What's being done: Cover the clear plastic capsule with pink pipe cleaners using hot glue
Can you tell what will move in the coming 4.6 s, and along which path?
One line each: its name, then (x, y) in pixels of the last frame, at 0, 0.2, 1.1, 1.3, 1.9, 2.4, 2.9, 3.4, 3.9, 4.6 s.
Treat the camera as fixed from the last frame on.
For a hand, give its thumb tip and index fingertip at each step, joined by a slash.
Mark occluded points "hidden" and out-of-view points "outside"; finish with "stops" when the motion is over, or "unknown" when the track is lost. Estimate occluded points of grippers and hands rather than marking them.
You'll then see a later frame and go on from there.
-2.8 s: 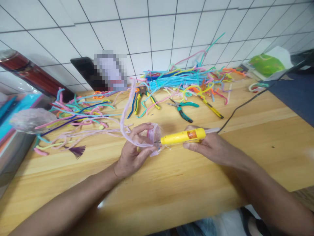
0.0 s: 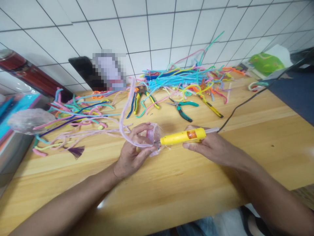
yellow hot glue gun: (184, 137) (183, 137) (184, 137) (184, 137) (183, 136) (186, 131) hidden (275, 106) (263, 112) (263, 112)
clear plastic capsule: (153, 138) (152, 138) (152, 138) (152, 138) (152, 138) (153, 139) (154, 139) (153, 139) (153, 140) (148, 145)
pale pink pipe cleaners: (121, 121) (122, 121) (122, 120) (123, 120) (122, 120) (123, 120) (129, 117) (131, 113) (132, 116) (148, 106)
right hand: (184, 142)/(189, 145) (183, 142)/(188, 145) (184, 142)/(188, 145) (184, 142)/(189, 145) (184, 142)/(188, 145) (183, 141)/(185, 142) outside/(299, 84) (261, 110)/(259, 112) unknown

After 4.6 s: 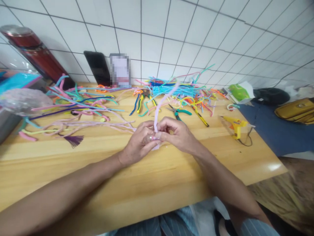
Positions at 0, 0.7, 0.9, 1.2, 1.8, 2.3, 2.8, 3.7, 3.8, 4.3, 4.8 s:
pale pink pipe cleaners: (158, 107) (166, 118) (165, 118) (165, 118) (165, 119) (165, 119) (164, 116) (165, 117) (164, 117) (166, 116) (167, 117)
left hand: (159, 141)/(157, 138) (158, 140)/(157, 137) (158, 141)/(157, 137) (158, 141)/(157, 137) (158, 145)/(158, 135) (158, 144)/(159, 135) (159, 142)/(158, 133) (158, 140)/(159, 128) stops
right hand: (153, 135)/(158, 134) (155, 133)/(163, 132) (154, 133)/(162, 131) (156, 133)/(162, 131) (154, 132)/(162, 130) (155, 131)/(162, 129) (156, 130)/(162, 128) (154, 130)/(162, 129) (154, 130)/(162, 129) (156, 129)/(162, 128) (156, 129)/(161, 126)

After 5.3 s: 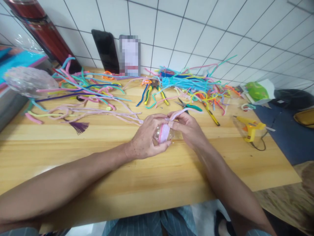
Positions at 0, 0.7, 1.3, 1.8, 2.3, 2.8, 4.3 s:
left hand: (169, 141)/(171, 123) (170, 142)/(171, 122) (171, 140)/(167, 123) (162, 116)/(158, 118) (148, 97)/(160, 114) (127, 85)/(161, 122) (164, 111)/(162, 119)

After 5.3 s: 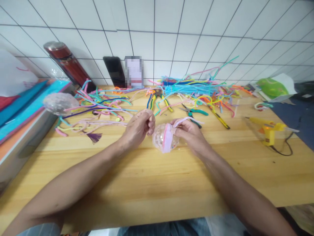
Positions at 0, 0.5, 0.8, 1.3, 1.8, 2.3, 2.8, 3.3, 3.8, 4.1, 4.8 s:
left hand: (155, 111)/(149, 121) (151, 110)/(149, 113) (156, 117)/(154, 123) (171, 153)/(175, 126) (170, 154)/(175, 122) (167, 148)/(175, 123) (173, 140)/(174, 127) (171, 138)/(173, 129) (168, 138)/(173, 130) (169, 139)/(173, 129) (171, 140)/(172, 126)

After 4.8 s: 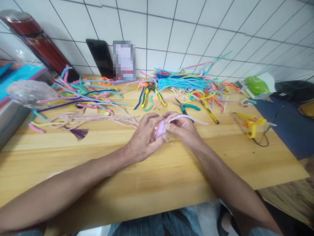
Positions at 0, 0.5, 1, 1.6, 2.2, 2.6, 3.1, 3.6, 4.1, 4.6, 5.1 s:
pale pink pipe cleaners: (180, 116) (175, 114) stops
right hand: (163, 126)/(165, 124) (165, 121)/(171, 126) (166, 124)/(169, 127) (166, 125)/(167, 126) stops

